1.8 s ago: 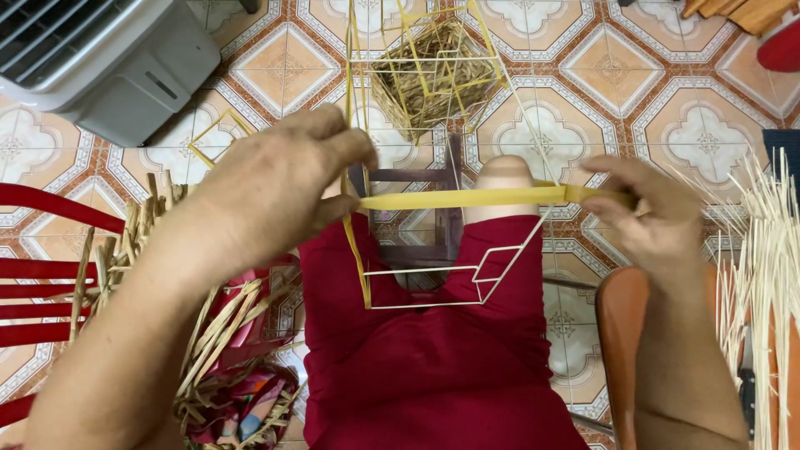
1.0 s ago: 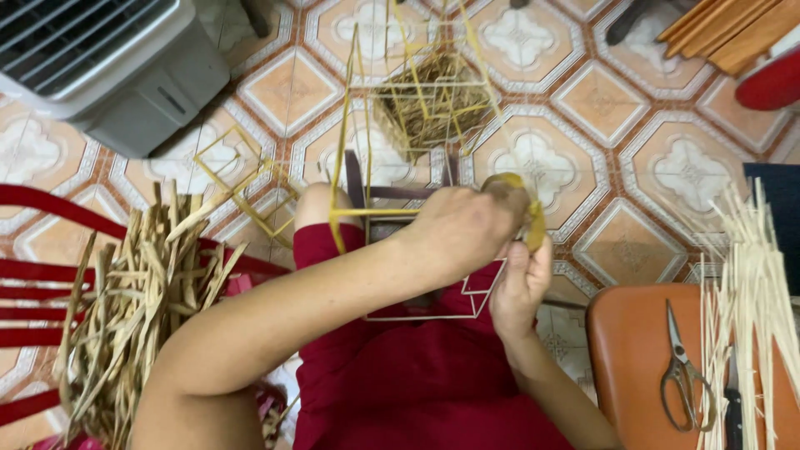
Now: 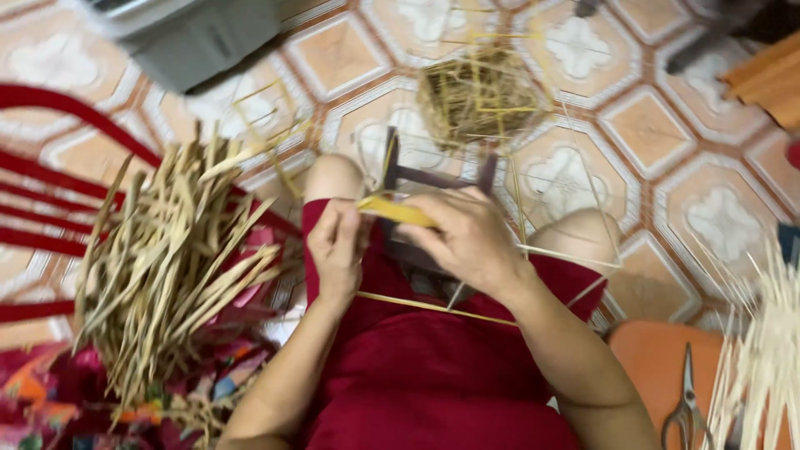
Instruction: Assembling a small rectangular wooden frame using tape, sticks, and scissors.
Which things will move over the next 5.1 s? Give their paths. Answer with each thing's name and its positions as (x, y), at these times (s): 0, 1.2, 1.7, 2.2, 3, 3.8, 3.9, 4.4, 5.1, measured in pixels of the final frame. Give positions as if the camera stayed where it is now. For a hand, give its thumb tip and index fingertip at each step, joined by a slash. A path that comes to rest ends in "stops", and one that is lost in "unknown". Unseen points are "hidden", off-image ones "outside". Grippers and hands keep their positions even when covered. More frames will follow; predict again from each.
rectangular box-shaped stick frame: (469, 212) (474, 184) (493, 187) (487, 192) (475, 218) (475, 164) (454, 174) (449, 179) (472, 182)
roll of yellow tape: (400, 211) (695, 262) (653, 258) (598, 245) (618, 269) (441, 188) (407, 189) (396, 213) (656, 232)
left hand: (353, 210)/(365, 221) (384, 191)/(373, 189) (378, 194)/(368, 187) (450, 218)/(440, 213) (595, 283)/(595, 271) (370, 171)/(375, 162) (342, 164)/(350, 156) (329, 167)/(337, 152) (330, 157)/(334, 152)
right hand: (404, 231)/(407, 203) (691, 274)/(689, 255) (636, 259)/(648, 253) (608, 255)/(607, 245) (601, 247)/(607, 243) (454, 181)/(474, 181) (419, 189)/(441, 186) (400, 255)/(416, 217) (646, 240)/(658, 230)

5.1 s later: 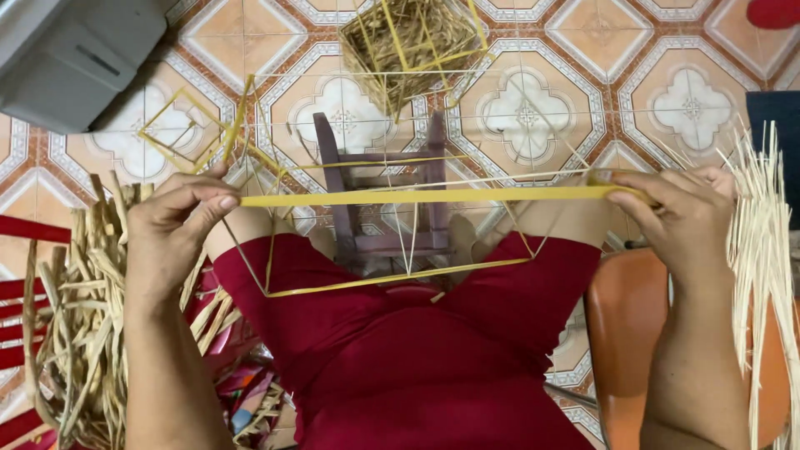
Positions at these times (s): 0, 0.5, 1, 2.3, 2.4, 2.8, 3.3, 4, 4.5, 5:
rectangular box-shaped stick frame: (406, 181) (401, 181) (399, 174) (396, 203) (408, 204) (399, 272) (357, 242) (381, 222) (390, 210) (373, 195)
roll of yellow tape: (621, 186) (604, 164) (577, 168) (626, 201) (607, 222) (474, 283) (412, 355) (601, 239) (544, 223) (513, 245)
left hand: (231, 203)/(234, 195) (228, 198)/(231, 185) (273, 194)/(266, 191) (593, 236)/(558, 212) (578, 264)/(540, 231) (411, 328)/(378, 306) (314, 332)/(320, 312) (297, 328)/(292, 323) (311, 333)/(323, 318) (464, 304)/(466, 289)
right hand: (611, 197)/(624, 183) (592, 167)/(596, 162) (586, 177)/(577, 166) (608, 187)/(610, 188) (592, 189)/(594, 186) (482, 274)/(499, 259) (423, 410)/(440, 360) (583, 255)/(596, 243) (560, 234)/(554, 221) (534, 264)/(530, 255)

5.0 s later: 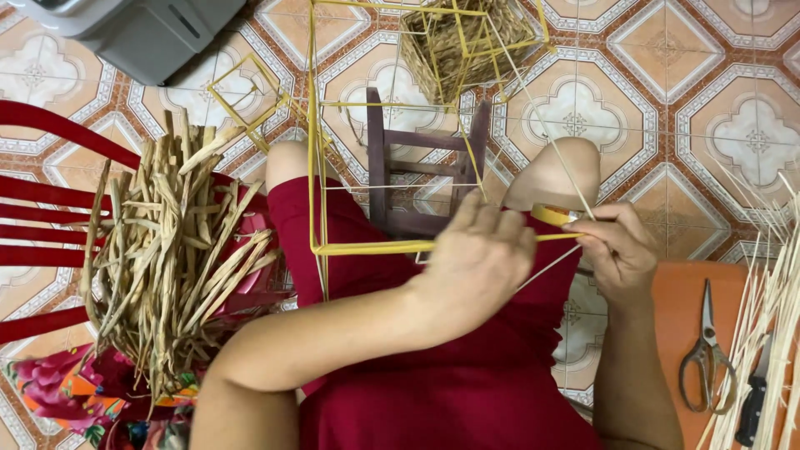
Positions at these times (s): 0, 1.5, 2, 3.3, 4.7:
rectangular box-shaped stick frame: (431, 144) (455, 149) (449, 146) (458, 152) (448, 153)
roll of yellow tape: (558, 215) (400, 159) (364, 189) (719, 151) (623, 138)
left hand: (504, 252)/(508, 238) (315, 145)/(325, 141) (306, 166)/(308, 148) (298, 153)/(302, 157) (472, 138)/(446, 148)
right hand: (576, 235)/(573, 227) (407, 157)/(431, 158) (374, 227)/(389, 201) (687, 143)/(701, 155) (613, 131)/(612, 126)

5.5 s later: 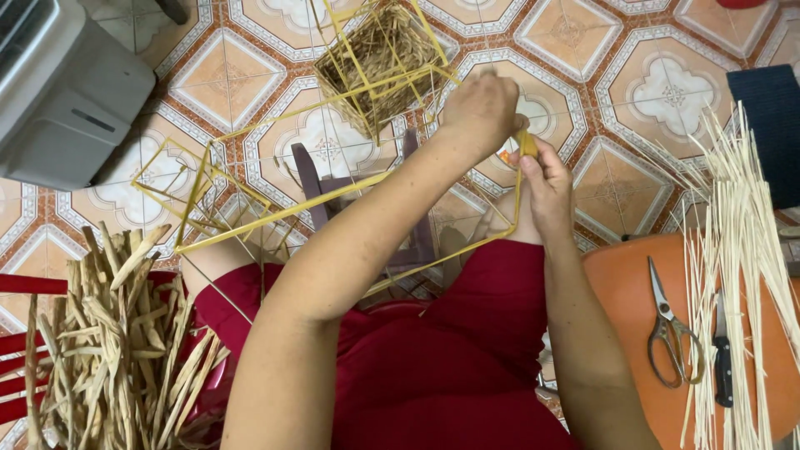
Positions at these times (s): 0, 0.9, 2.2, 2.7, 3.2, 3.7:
roll of yellow tape: (516, 145) (554, 109) (566, 81) (566, 78) (558, 75) (469, 1)
metal scissors: (669, 325) (662, 325) (674, 299) (574, 198) (554, 179) (518, 93)
left hand: (526, 121)/(510, 110) (535, 137)/(545, 124) (537, 122)/(547, 103) (537, 122)/(547, 101) (536, 116)/(546, 97) outside/(459, 2)
right hand: (523, 157)/(522, 136) (662, 307)/(674, 296) (662, 325)/(676, 302) (570, 226)/(576, 195) (554, 196)/(550, 178) (507, 117)/(523, 94)

